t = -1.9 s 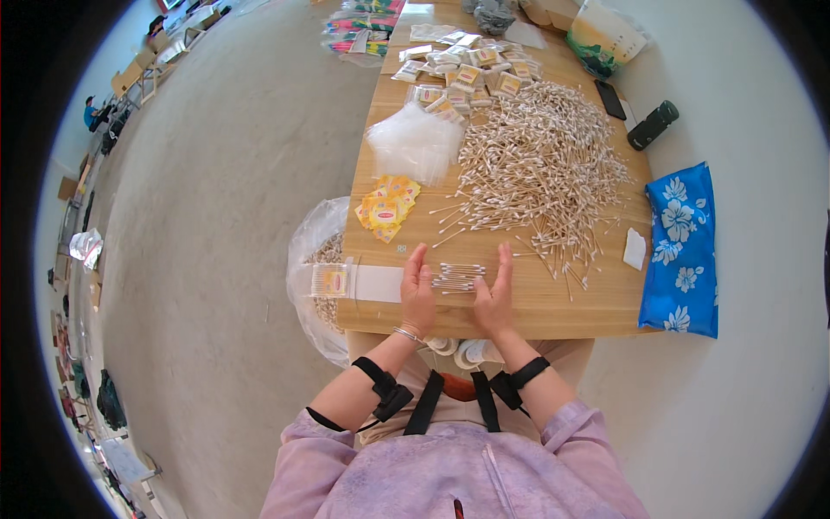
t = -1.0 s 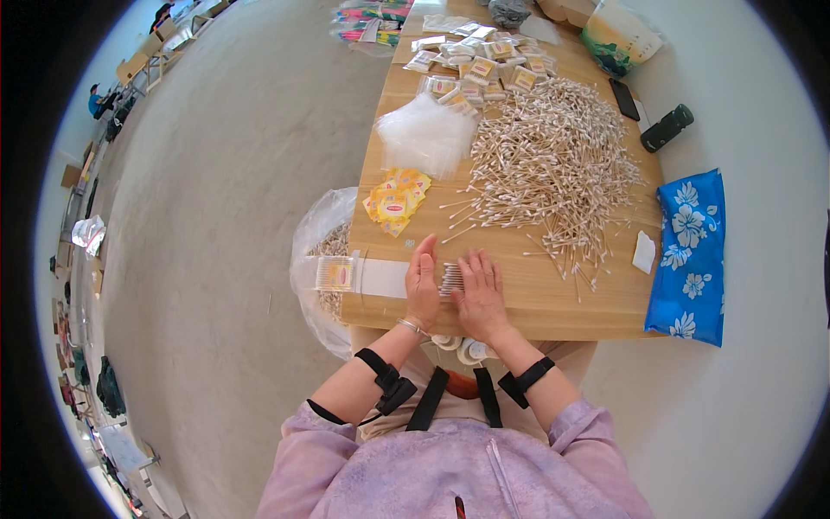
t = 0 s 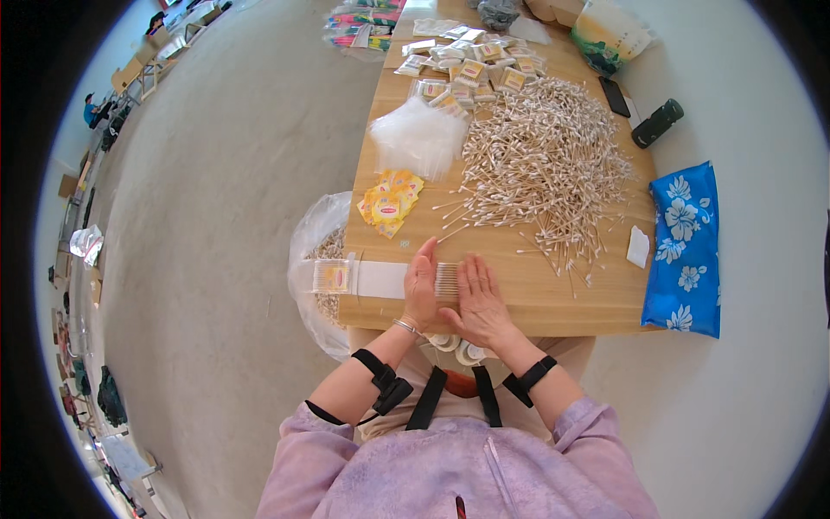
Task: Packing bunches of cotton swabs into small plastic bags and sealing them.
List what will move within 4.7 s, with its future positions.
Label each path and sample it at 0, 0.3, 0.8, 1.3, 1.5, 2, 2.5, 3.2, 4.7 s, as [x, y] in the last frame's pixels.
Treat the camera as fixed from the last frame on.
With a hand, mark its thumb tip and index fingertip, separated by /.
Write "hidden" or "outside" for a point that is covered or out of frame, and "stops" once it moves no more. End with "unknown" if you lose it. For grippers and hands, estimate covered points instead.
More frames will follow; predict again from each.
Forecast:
left hand: [421, 256]/[432, 240] [424, 257]/[433, 240] [418, 255]/[432, 239] [418, 255]/[432, 240] [422, 252]/[432, 238] [455, 331]/[450, 292] [461, 331]/[450, 287] [460, 323]/[449, 279] [449, 302]/[447, 264]
right hand: [443, 310]/[465, 263] [444, 310]/[463, 262] [479, 264]/[491, 236] [446, 305]/[465, 261] [438, 314]/[463, 264] [441, 313]/[461, 261] [442, 312]/[461, 262] [451, 309]/[462, 262] [440, 315]/[463, 262]

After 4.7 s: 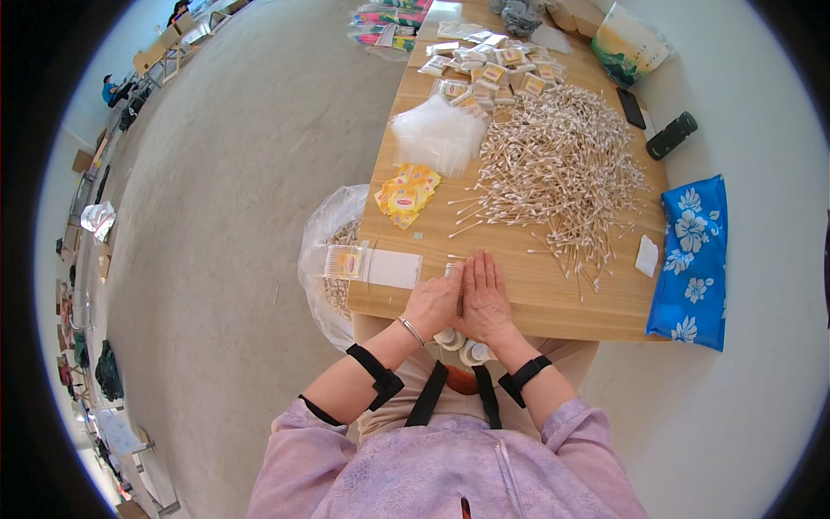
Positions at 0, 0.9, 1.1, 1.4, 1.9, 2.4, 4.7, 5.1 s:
bunch of cotton swabs: [455, 271] [454, 277] [429, 271] [398, 270] [397, 270] [395, 269] [371, 267] [370, 266]
left hand: [456, 298]/[457, 260] [434, 257]/[442, 241] [410, 248]/[419, 234] [379, 246]/[388, 232] [379, 248]/[390, 232] [376, 250]/[388, 234] [335, 248]/[351, 243] [337, 247]/[353, 243]
right hand: [447, 310]/[472, 259] [440, 309]/[465, 267] [417, 302]/[440, 263] [391, 301]/[411, 259] [392, 297]/[413, 255] [390, 293]/[413, 253] [362, 302]/[381, 255] [363, 303]/[381, 257]

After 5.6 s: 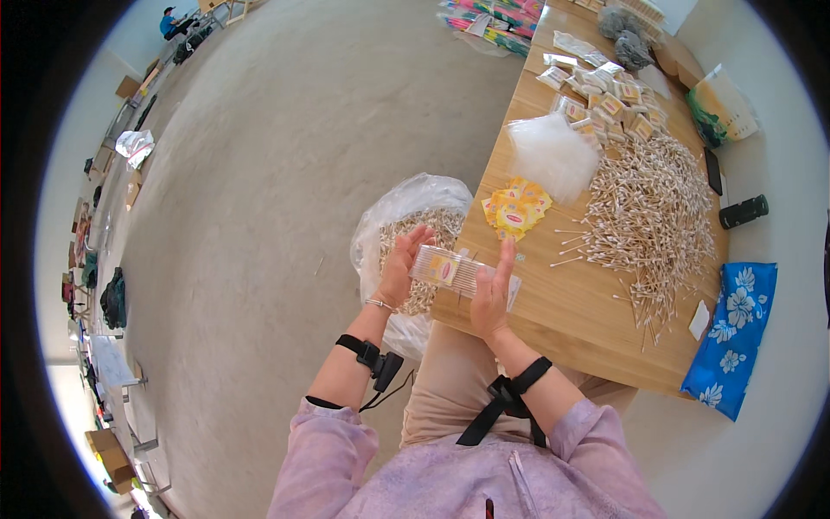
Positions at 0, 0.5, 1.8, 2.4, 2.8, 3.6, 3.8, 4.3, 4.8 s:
bunch of cotton swabs: [467, 278] [436, 266] stops
left hand: [400, 233]/[426, 228] [410, 238]/[438, 231] [566, 233]/[567, 214] [551, 301]/[550, 299] [556, 307]/[555, 303] [554, 302]/[558, 291] [555, 299]/[557, 295] [555, 300]/[556, 296] [555, 303]/[562, 283]
right hand: [477, 271]/[503, 241] [450, 261]/[463, 235] [597, 307]/[615, 295] [593, 291]/[602, 276] [587, 294]/[598, 285] [589, 303]/[596, 296] [596, 308]/[604, 300] [599, 300]/[602, 298] [598, 317]/[608, 310]

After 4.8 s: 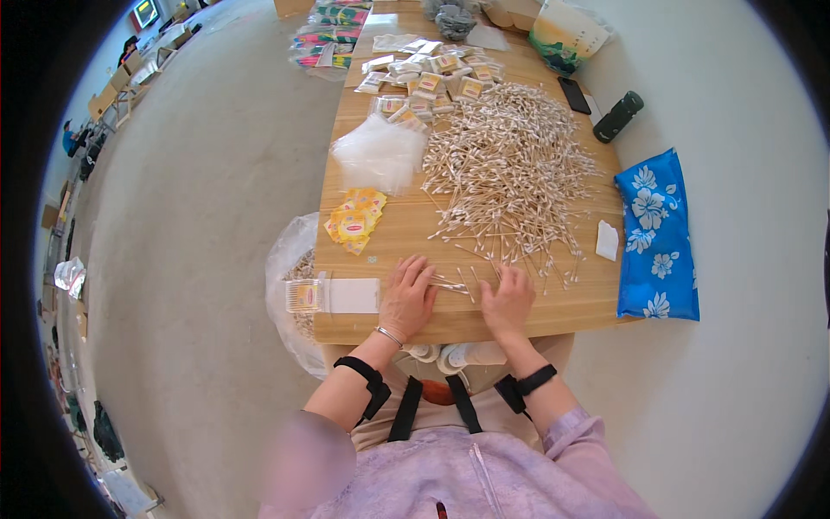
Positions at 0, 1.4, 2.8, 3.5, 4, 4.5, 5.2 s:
bunch of cotton swabs: [451, 285] [449, 287] [449, 287] [449, 287] [449, 287] [450, 287] [426, 282]
left hand: [433, 287]/[430, 266] [443, 255]/[445, 244] [436, 247]/[441, 238] [434, 239]/[433, 232] [428, 259]/[428, 253] [441, 305]/[435, 268] [399, 275]/[398, 255]
right hand: [488, 283]/[495, 272] [499, 280]/[500, 276] [469, 250]/[460, 236] [475, 241]/[470, 226] [478, 250]/[472, 240] [475, 280]/[482, 262] [421, 313]/[429, 271]

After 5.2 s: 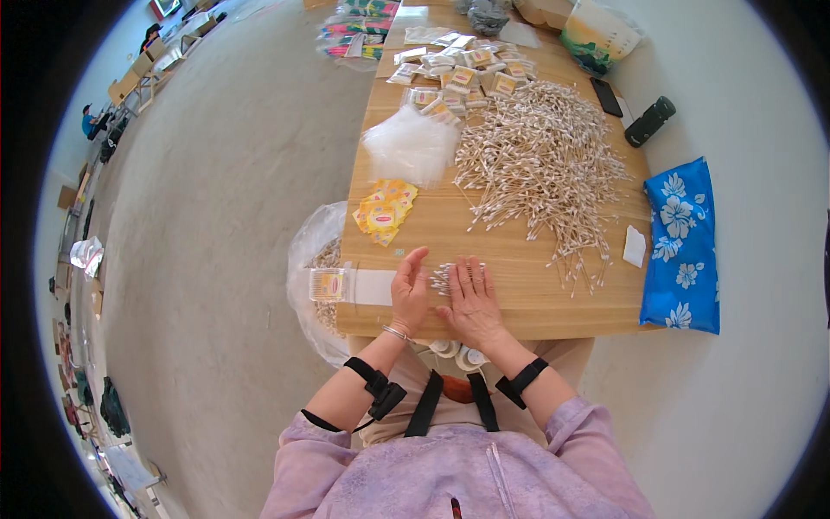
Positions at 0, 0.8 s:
right hand: [443, 309]/[454, 267] [469, 302]/[471, 290]

